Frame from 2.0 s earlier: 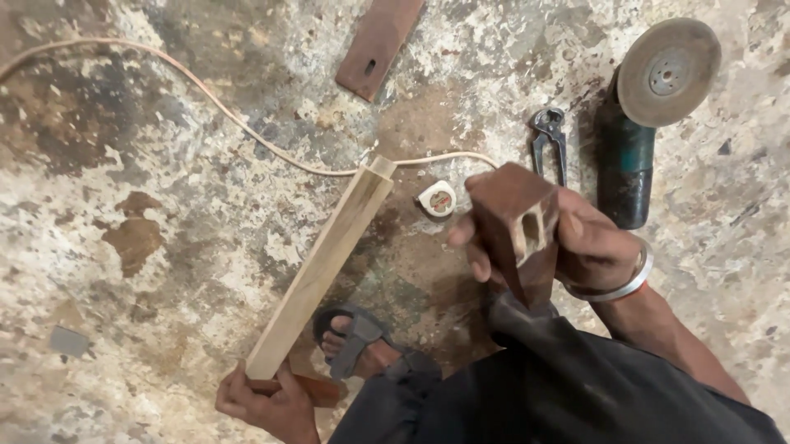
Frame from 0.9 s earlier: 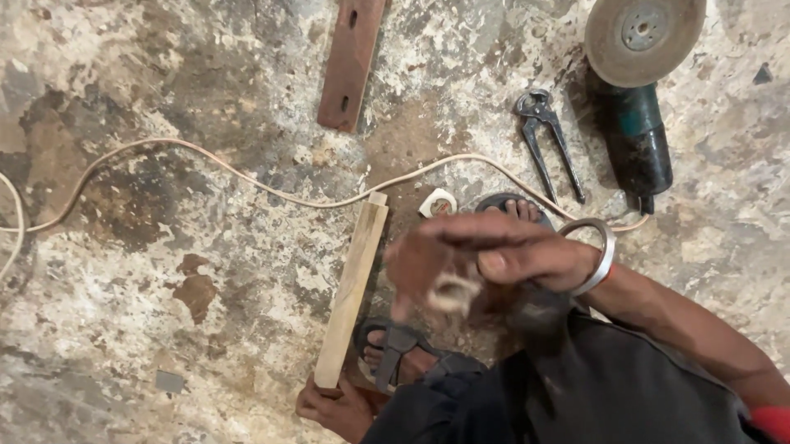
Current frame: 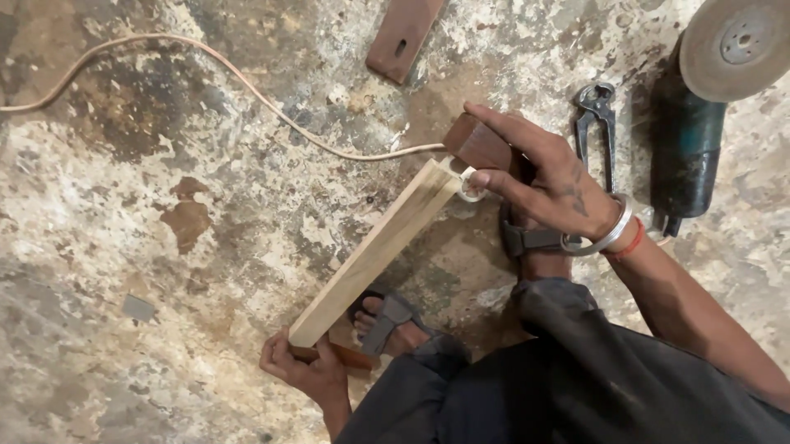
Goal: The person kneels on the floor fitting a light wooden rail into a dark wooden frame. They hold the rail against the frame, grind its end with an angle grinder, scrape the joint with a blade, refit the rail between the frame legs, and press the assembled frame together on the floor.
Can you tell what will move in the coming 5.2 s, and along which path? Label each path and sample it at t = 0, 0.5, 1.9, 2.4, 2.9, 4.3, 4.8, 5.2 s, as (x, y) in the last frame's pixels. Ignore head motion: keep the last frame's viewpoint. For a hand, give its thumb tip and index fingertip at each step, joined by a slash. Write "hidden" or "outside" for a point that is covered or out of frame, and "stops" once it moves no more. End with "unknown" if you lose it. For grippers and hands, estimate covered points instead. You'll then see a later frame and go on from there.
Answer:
light wooden rail: (374, 253) (386, 238) (241, 382) outside (287, 393) outside outside outside
dark wooden leg: (484, 146) (482, 131) hidden outside outside outside outside outside
dark wooden leg: (339, 355) (343, 355) (208, 408) outside (330, 373) outside outside outside
metal pincers: (595, 130) (595, 130) hidden hidden (608, 146) hidden hidden hidden
left hand: (319, 328)/(286, 328) (323, 324)/(289, 319) (328, 397)/(173, 359) outside outside/(276, 429) outside outside outside/(269, 441)
right hand: (479, 182)/(469, 108) (484, 161)/(468, 95) unknown

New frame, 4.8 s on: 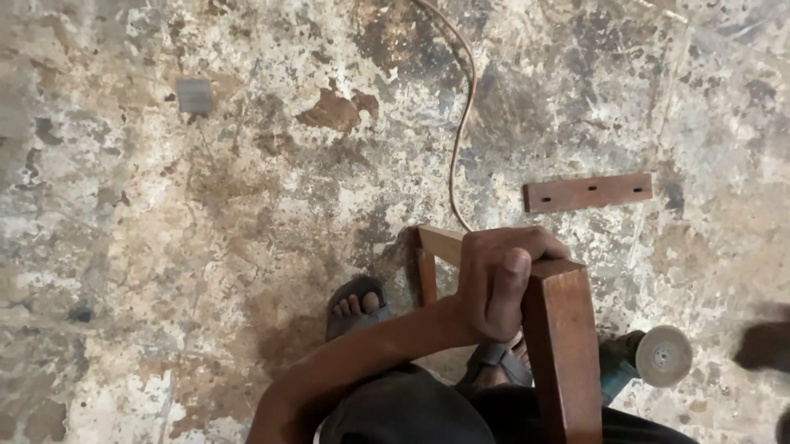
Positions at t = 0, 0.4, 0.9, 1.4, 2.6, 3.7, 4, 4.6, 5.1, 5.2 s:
light wooden rail: (448, 247) (443, 247) (453, 251) (442, 250) (529, 297) (566, 346) (430, 253) (441, 256) (451, 258) (447, 258)
dark wooden leg: (565, 355) (553, 359) (560, 366) (548, 365) (711, 350) (700, 333) (564, 272) (534, 241) (544, 245) (547, 246)
dark wooden leg: (426, 271) (424, 271) (436, 277) (429, 276) (422, 288) (388, 182) (280, 229) (281, 242) (308, 238) (313, 238)
metal pincers: hidden hidden (625, 333) (720, 341) (566, 340) stops
left hand: (520, 248)/(565, 267) (512, 256)/(559, 274) (558, 298)/(547, 256) (505, 251)/(550, 275) (427, 310)/(370, 248) (392, 193)/(369, 144) (277, 230)/(259, 204) (275, 257)/(263, 224) (313, 257)/(308, 246) (336, 273)/(324, 245)

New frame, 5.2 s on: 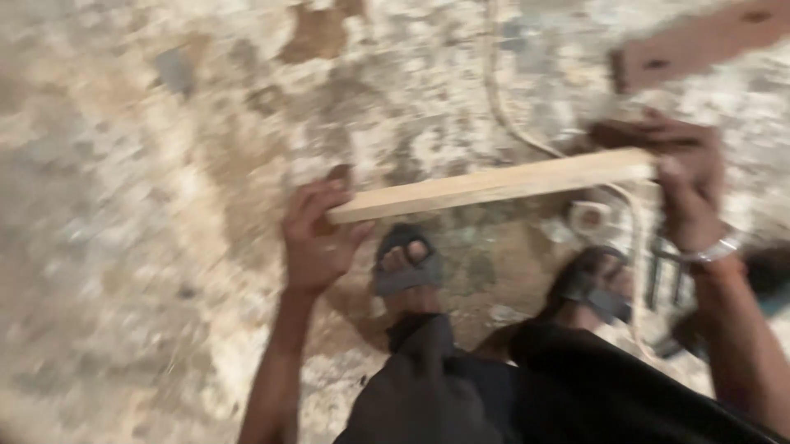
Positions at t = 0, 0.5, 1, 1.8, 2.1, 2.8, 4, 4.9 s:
light wooden rail: (494, 185) (490, 191) (495, 186) (475, 176) (480, 170) (468, 165) (500, 172) (525, 195)
dark wooden leg: (648, 138) (651, 157) (654, 155) (638, 150) (644, 147) (636, 133) (649, 151) (644, 209)
dark wooden leg: (336, 191) (338, 183) (336, 183) (335, 176) (337, 171) (332, 174) hidden (341, 228)
metal pincers: (669, 265) (669, 265) (669, 265) (653, 253) (731, 254) (646, 200) hidden (682, 248)
left hand: (369, 223)/(348, 197) (380, 212)/(353, 182) (390, 204)/(337, 212) (370, 194)/(339, 191) (374, 188)/(339, 188) (372, 192)/(336, 189) (392, 217)/(349, 148) (302, 188)/(356, 208)
right hand: (661, 166)/(656, 143) (658, 168)/(646, 146) (719, 165)/(674, 125) (643, 281)/(643, 280) (713, 333)/(659, 271) (642, 268)/(607, 236) (588, 198)/(658, 119) (644, 184)/(630, 194)

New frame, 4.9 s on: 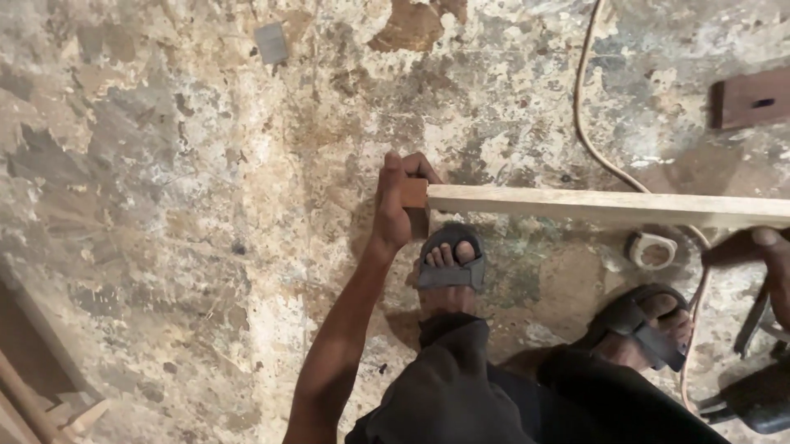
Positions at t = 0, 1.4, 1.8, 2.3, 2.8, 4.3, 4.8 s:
light wooden rail: (611, 206) (682, 172) (593, 186) (568, 186) (556, 188) (524, 258) (529, 263)
dark wooden leg: (747, 248) outside outside (765, 148) (761, 162) (705, 209) (734, 231)
dark wooden leg: (416, 203) (458, 125) (435, 108) (425, 116) (424, 115) (388, 197) (395, 196)
left hand: (389, 158)/(433, 187) (450, 88)/(477, 61) (420, 137)/(410, 98) (428, 160)/(408, 124) (437, 161)/(411, 122) (416, 244)/(415, 193) (426, 238)/(414, 201)
right hand: (753, 221)/(732, 229) outside (763, 220)/(777, 226) (684, 225)/(730, 192) (681, 242)/(735, 188) (657, 220)/(661, 225) (674, 237)/(684, 242)

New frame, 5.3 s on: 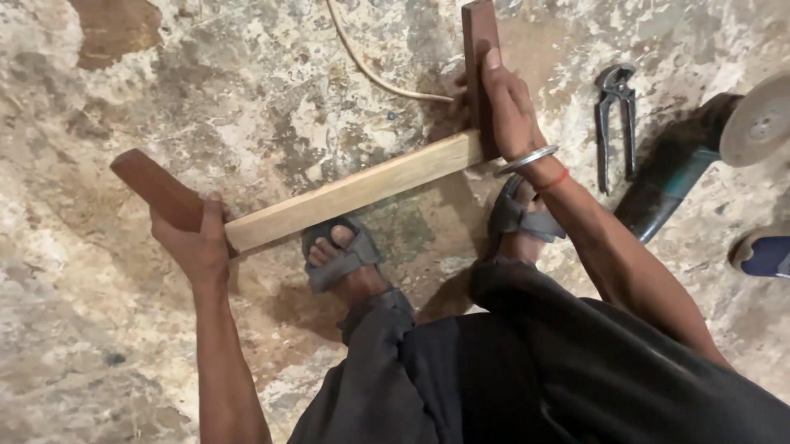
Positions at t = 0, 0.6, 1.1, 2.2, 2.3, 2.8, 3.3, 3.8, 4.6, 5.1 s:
light wooden rail: (355, 190) (354, 180) (374, 172) (375, 160) (378, 160) (359, 145) stops
dark wooden leg: (483, 74) (517, 61) (503, 62) (499, 74) stops
dark wooden leg: (167, 197) (173, 160) (205, 149) (206, 166) (209, 159) (182, 128) stops
white tape measure: hidden hidden hidden (544, 129) (549, 136) (534, 170) (490, 238) (508, 192) (535, 123) (532, 120)
left hand: (218, 195)/(182, 180) (221, 175)/(151, 160) (235, 156)/(190, 138) (272, 213)/(208, 207) (277, 205)/(209, 201) (276, 200)/(214, 198) (455, 231)/(446, 231) (177, 199)/(180, 193) (206, 185)/(208, 178) (206, 185)/(207, 180)
right hand: (495, 57)/(459, 88) (488, 91)/(511, 67) (500, 80)/(514, 56) (531, 135)/(532, 112) (530, 145)/(526, 116) (519, 188)/(521, 150) (480, 254)/(466, 198) unknown

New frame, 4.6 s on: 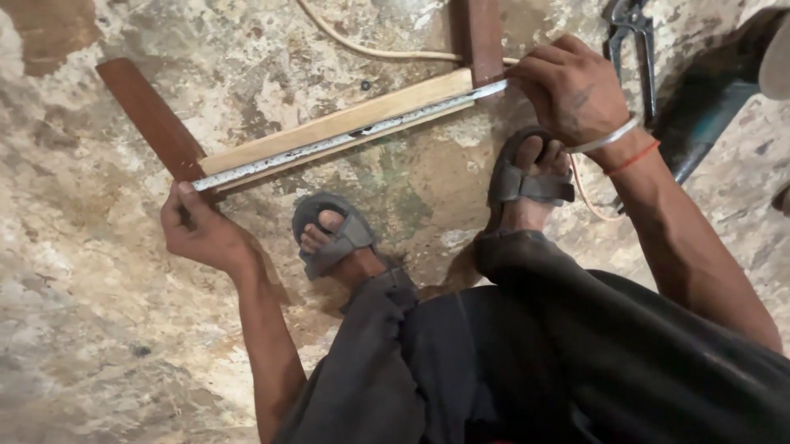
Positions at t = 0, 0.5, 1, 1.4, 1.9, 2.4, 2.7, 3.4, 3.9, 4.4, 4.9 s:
left hand: (182, 186)/(186, 178) (182, 186)/(185, 180) (184, 185)/(188, 180) (186, 185)/(189, 180) (186, 188)/(196, 177) (201, 187)/(180, 178) (207, 183)/(174, 182) (215, 182)/(168, 181) stops

